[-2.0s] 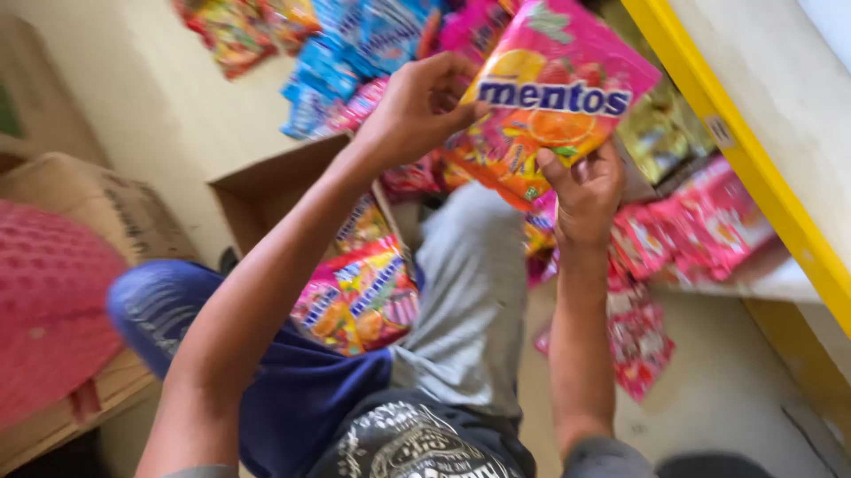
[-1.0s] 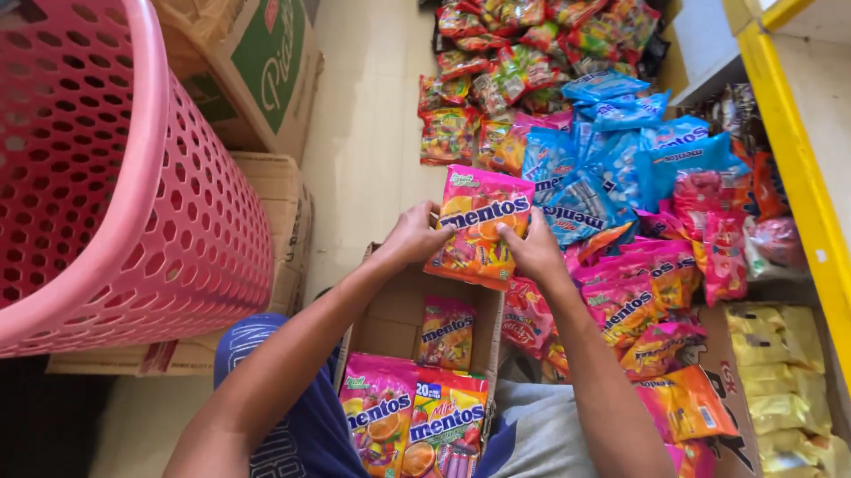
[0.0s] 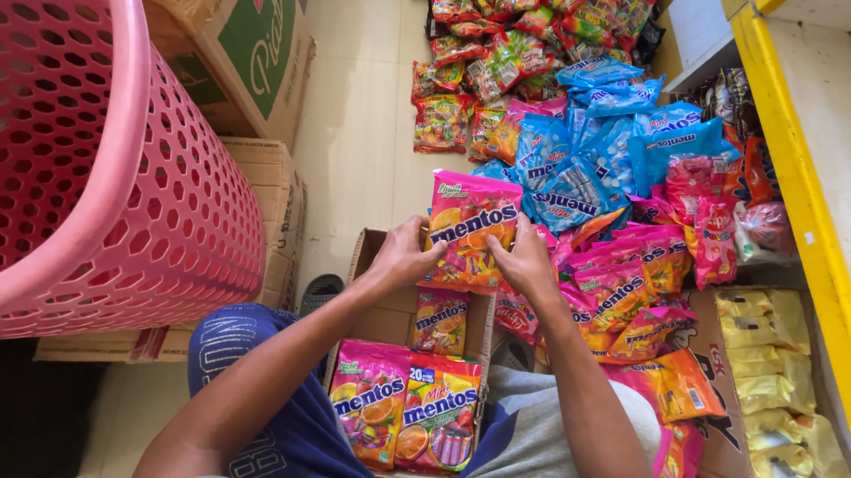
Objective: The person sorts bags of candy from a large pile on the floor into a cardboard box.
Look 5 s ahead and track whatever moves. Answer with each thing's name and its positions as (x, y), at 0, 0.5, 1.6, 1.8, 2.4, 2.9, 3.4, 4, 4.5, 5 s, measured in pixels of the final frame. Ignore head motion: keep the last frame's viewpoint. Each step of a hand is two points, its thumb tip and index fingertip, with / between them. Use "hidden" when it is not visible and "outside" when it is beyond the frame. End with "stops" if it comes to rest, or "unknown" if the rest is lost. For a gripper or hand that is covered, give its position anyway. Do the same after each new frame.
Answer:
pink and orange Mentos bag: (471, 231) (470, 240) (465, 237) (462, 233) (438, 249) (421, 284) (421, 295) (427, 297) (427, 295) (432, 303)
left hand: (444, 243)/(431, 227) (438, 243)/(425, 227) (429, 245)/(416, 223) (427, 244)/(414, 223) (425, 258)/(403, 243) (410, 294)/(397, 296) (404, 323)/(405, 317) (418, 330)/(414, 333) (415, 323)/(407, 324) (422, 332)/(404, 321)
right hand: (488, 237)/(505, 217) (491, 224)/(510, 218) (488, 227)/(482, 225) (488, 232)/(483, 224) (463, 255)/(470, 245) (441, 298)/(443, 284) (429, 328)/(455, 305) (414, 331)/(446, 309) (421, 318)/(430, 309) (421, 330)/(439, 309)

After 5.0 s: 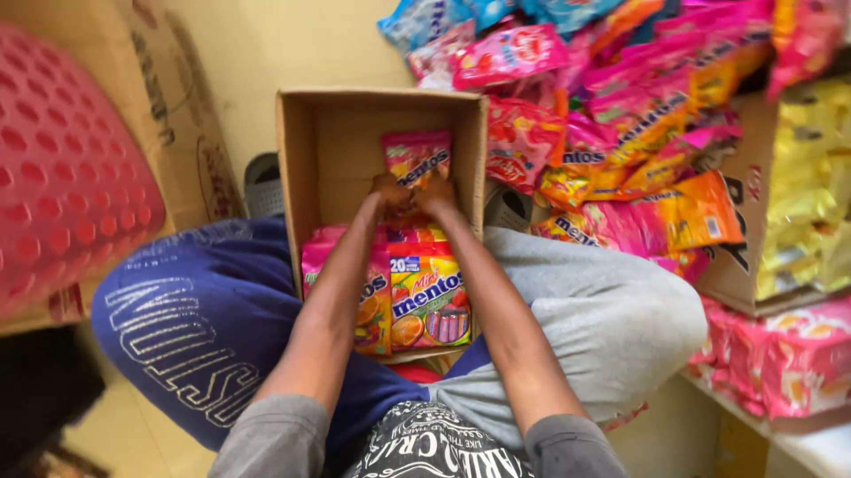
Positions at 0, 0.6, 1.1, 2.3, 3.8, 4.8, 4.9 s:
pink and orange Mentos bag: (418, 170) (437, 176) stops
pink and orange Mentos bag: (589, 232) (589, 232) (589, 232) (589, 232) (572, 236) (602, 315) (651, 323)
left hand: (415, 193)/(393, 183) (445, 151)/(438, 140) (393, 173)/(414, 147) (440, 209)/(444, 161) (622, 278)/(617, 252) (740, 383)/(757, 374) (756, 377)/(786, 373)
right hand: (413, 192)/(431, 164) (441, 181)/(447, 183) (402, 186)/(400, 179) (604, 195)/(618, 189) (547, 244)/(563, 251) (605, 342)/(615, 324) (644, 355)/(654, 332)

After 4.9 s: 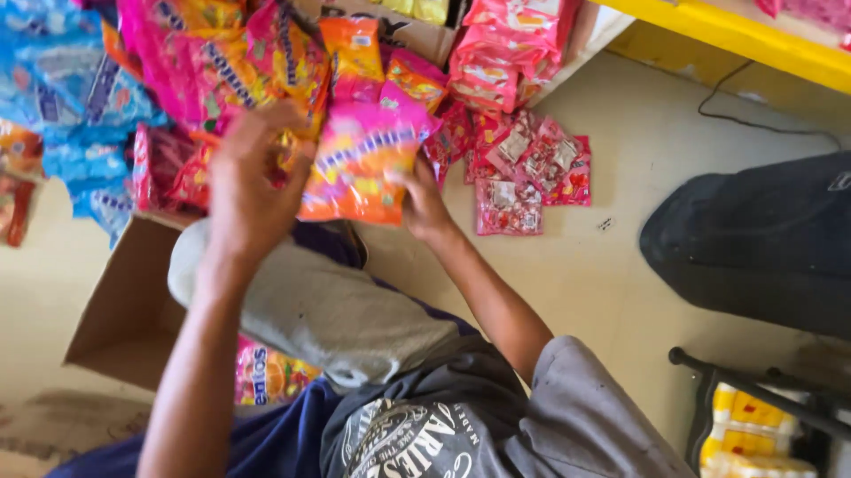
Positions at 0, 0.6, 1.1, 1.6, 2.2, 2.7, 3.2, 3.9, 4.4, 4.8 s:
pink and orange Mentos bag: (362, 162) outside outside outside outside (25, 352) (163, 300) (184, 285) (175, 277) (169, 283)
left hand: (310, 150)/(304, 127) outside outside outside (91, 315)/(63, 324) (138, 314)/(121, 316) (223, 290)/(203, 297) (243, 278)/(236, 270) (268, 264)/(248, 264) (259, 259)/(235, 271)
right hand: (392, 177)/(385, 155) (32, 237)/(12, 197) outside (3, 254)/(5, 245) (133, 284)/(111, 264) (178, 278)/(142, 254) (216, 243)/(185, 238) (248, 255)/(235, 238) (255, 254)/(226, 243) (255, 264)/(232, 250)

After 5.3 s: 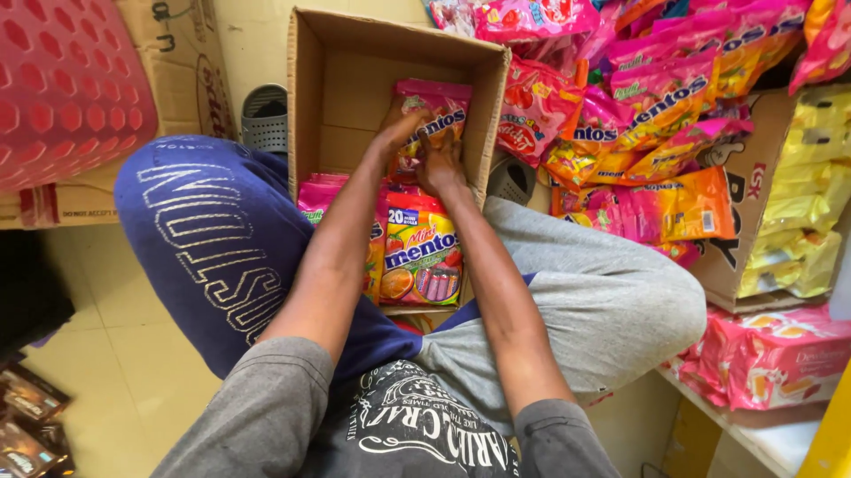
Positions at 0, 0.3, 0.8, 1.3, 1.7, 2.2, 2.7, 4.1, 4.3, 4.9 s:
pink and orange Mentos bag: (429, 127) (428, 129) (429, 130) (460, 119) stops
left hand: (433, 112)/(429, 102) (417, 106)/(400, 90) (435, 113)/(419, 97) (462, 98)/(448, 101) (496, 103)/(481, 88) (487, 154)/(451, 154) (465, 146)/(453, 135) (582, 213)/(590, 190) (571, 245)/(587, 217) (568, 247)/(578, 231)
right hand: (417, 165)/(422, 127) (417, 168)/(420, 128) (409, 170)/(429, 129) (411, 142)/(419, 132) (433, 170)/(439, 155) (442, 213)/(464, 188) (427, 193)/(445, 160) (557, 146)/(581, 110) (547, 213)/(557, 210) (516, 229)/(515, 229)

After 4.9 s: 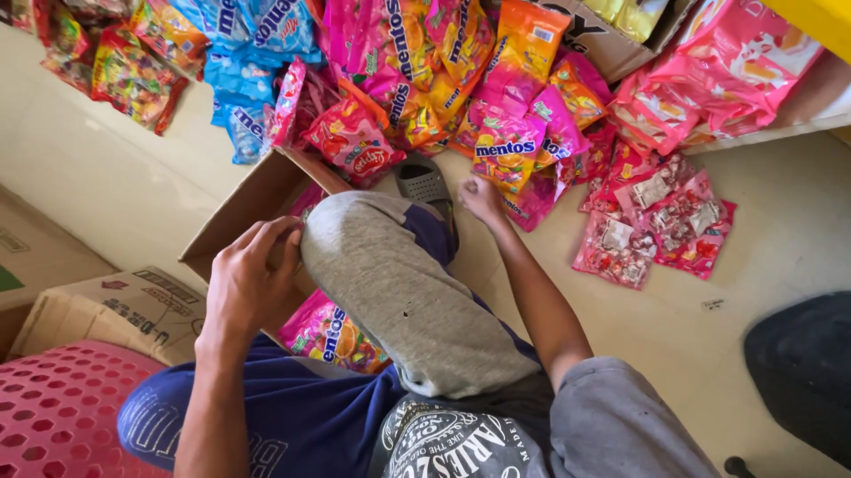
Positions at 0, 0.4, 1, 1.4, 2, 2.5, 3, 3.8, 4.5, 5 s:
pink and orange Mentos bag: (403, 101) (403, 101) (403, 101) (403, 101) (403, 101) (403, 101) (402, 108) (372, 103) (91, 228) (59, 246)
left hand: (300, 236)/(298, 220) (298, 236)/(297, 223) (297, 233)/(296, 218) (295, 230)/(295, 217) (294, 227)/(290, 215) (293, 225)/(288, 212) (294, 222)/(288, 210) (289, 217)/(283, 203) (107, 246)/(120, 211) (82, 259)/(88, 241)
right hand: (460, 184)/(461, 185) (422, 158)/(423, 139) (427, 136)/(429, 126) (442, 114)/(440, 115) (452, 113)/(452, 110) (424, 132)/(440, 129) (412, 141)/(435, 135) (384, 124)/(388, 113) (119, 198)/(112, 157) (82, 201)/(87, 182)

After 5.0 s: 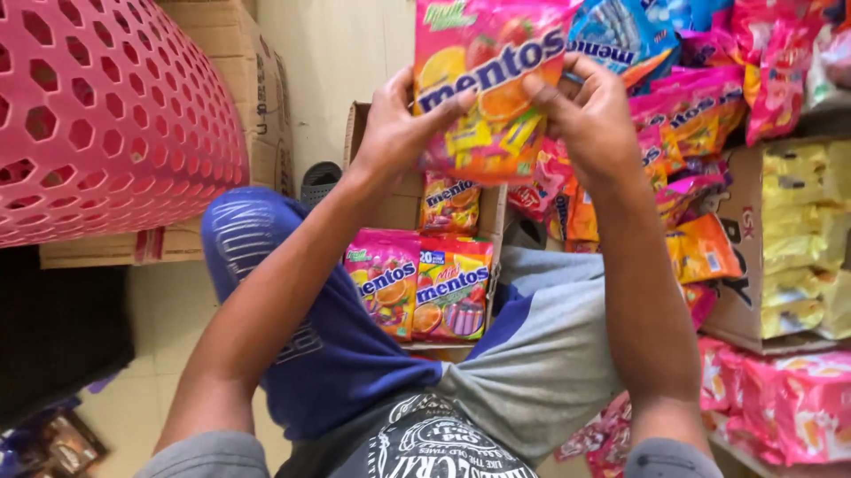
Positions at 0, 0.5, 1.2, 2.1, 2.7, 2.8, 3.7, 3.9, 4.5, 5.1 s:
pink and orange Mentos bag: (488, 82) (461, 124) (445, 156) (463, 189) (466, 192) (467, 193) (489, 186) stops
left hand: (466, 95)/(455, 74) (444, 114)/(432, 107) (427, 159)/(428, 147) (452, 199)/(446, 190) (447, 202)/(438, 190) (448, 205)/(440, 193) (463, 193)/(468, 181) (472, 207)/(487, 188) (470, 206)/(487, 184) (461, 211)/(477, 188)
right hand: (534, 80)/(535, 65) (501, 92)/(503, 98) (479, 133)/(486, 119) (473, 205)/(469, 171) (465, 239)/(454, 198) (463, 240)/(454, 206) (467, 225)/(470, 223) (466, 235)/(466, 227) (474, 228)/(478, 217) (471, 229)/(477, 213)

